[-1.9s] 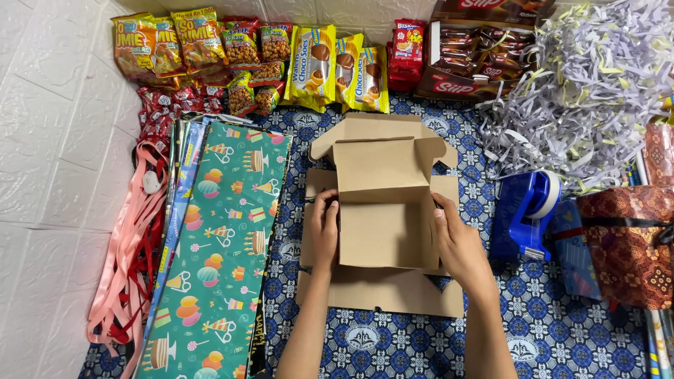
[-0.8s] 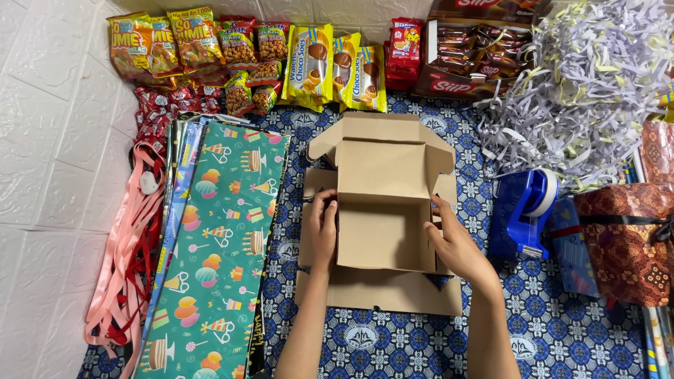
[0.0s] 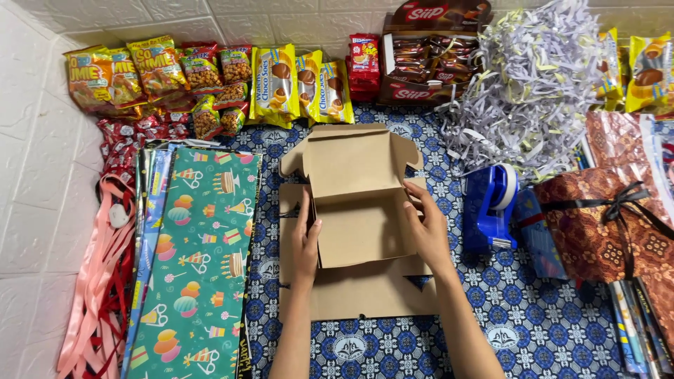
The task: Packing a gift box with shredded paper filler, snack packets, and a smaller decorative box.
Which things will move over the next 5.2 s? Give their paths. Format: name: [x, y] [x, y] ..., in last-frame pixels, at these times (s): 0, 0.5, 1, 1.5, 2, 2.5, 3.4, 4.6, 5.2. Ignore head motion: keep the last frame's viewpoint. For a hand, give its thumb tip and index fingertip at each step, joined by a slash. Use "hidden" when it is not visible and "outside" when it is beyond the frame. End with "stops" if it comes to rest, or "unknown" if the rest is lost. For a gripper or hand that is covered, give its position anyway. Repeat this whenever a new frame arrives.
handful of shredded paper: hidden hidden [552, 42] [479, 106] [378, 194] [370, 209] [364, 216] [361, 223] [361, 227]
right hand: [407, 203]/[403, 180] [519, 74]/[554, 39] [552, 63]/[562, 31] [485, 128]/[487, 102] [341, 255]/[342, 230] [401, 183]/[406, 139] [353, 245]/[348, 230] [359, 177]/[357, 158] [344, 249]/[333, 239]

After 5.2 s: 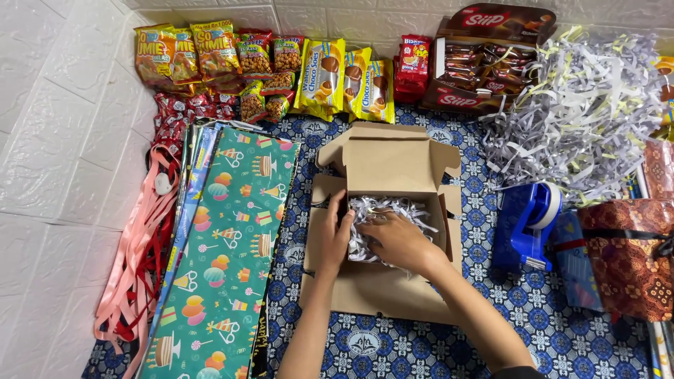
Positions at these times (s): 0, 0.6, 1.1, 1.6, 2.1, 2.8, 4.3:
right hand: [372, 245]/[361, 234] [387, 229]/[382, 225] [384, 232]/[377, 217] [383, 229]/[377, 213] [406, 224]/[395, 219] [414, 221]/[406, 213] [366, 225]/[356, 211]

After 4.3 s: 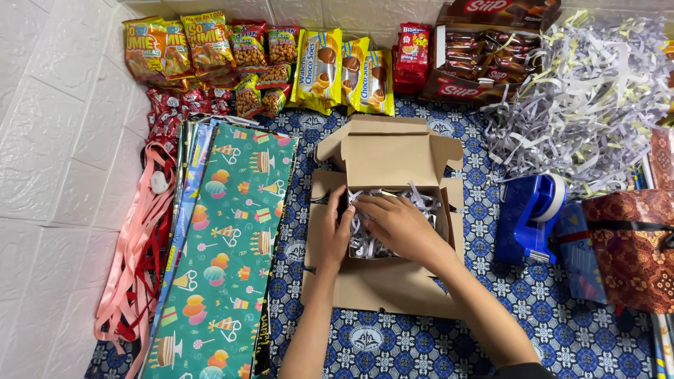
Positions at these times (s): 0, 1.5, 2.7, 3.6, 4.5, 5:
right hand: [367, 222]/[356, 208] [360, 221]/[350, 214] [400, 237]/[410, 253] [357, 238]/[366, 251] [357, 210]/[352, 207] [360, 220]/[353, 218]

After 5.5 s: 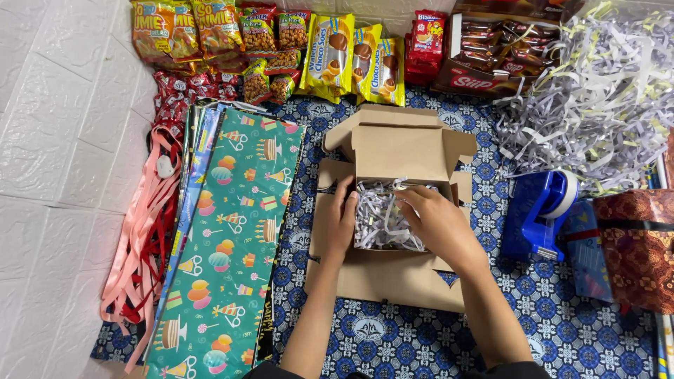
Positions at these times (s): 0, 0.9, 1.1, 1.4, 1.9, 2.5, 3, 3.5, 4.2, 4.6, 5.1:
right hand: [403, 204]/[396, 195] [403, 201]/[398, 198] [416, 200]/[407, 193] [417, 204]/[415, 202] [419, 223]/[416, 225] [387, 220]/[381, 217] [377, 231]/[374, 218] [369, 211]/[360, 196] [396, 198]/[387, 190] [392, 201]/[383, 191] [419, 200]/[422, 197]

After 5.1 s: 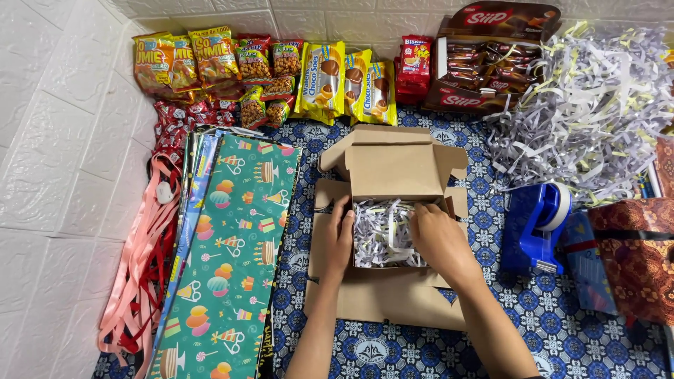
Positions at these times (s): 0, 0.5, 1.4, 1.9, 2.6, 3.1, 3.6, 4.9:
right hand: [414, 216]/[418, 213] [423, 210]/[424, 210] [374, 244]/[372, 245] [364, 261]/[370, 271] [422, 219]/[429, 223] [461, 211]/[452, 207] [425, 230]/[427, 237] [419, 230]/[410, 230]

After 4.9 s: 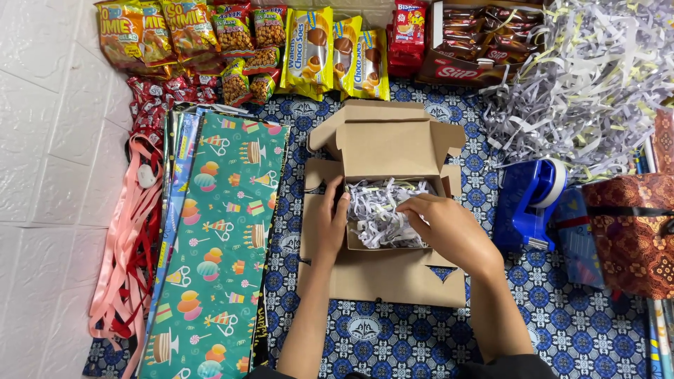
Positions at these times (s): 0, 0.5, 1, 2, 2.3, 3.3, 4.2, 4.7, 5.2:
brown cardboard gift box: [393, 184] [392, 185] [392, 185] [394, 185] [392, 187] [394, 185] [394, 186] [393, 185] [476, 273]
handful of shredded paper: [392, 214] [393, 213] [392, 216] [392, 215] [391, 217] [392, 213] [392, 213] [392, 211] [456, 302]
left hand: [346, 191]/[342, 173] [347, 194]/[342, 175] [346, 192]/[342, 174] [348, 192]/[344, 174] [347, 195]/[344, 176] [348, 192]/[345, 174] [348, 193]/[343, 174] [347, 191]/[342, 171] [434, 260]/[437, 239]
right hand: [412, 213]/[402, 213] [365, 241]/[360, 227] [368, 213]/[357, 203] [415, 198]/[412, 193] [418, 198]/[417, 188] [380, 227]/[389, 241] [377, 225]/[378, 231] [373, 226]/[371, 233] [366, 114]/[372, 90]

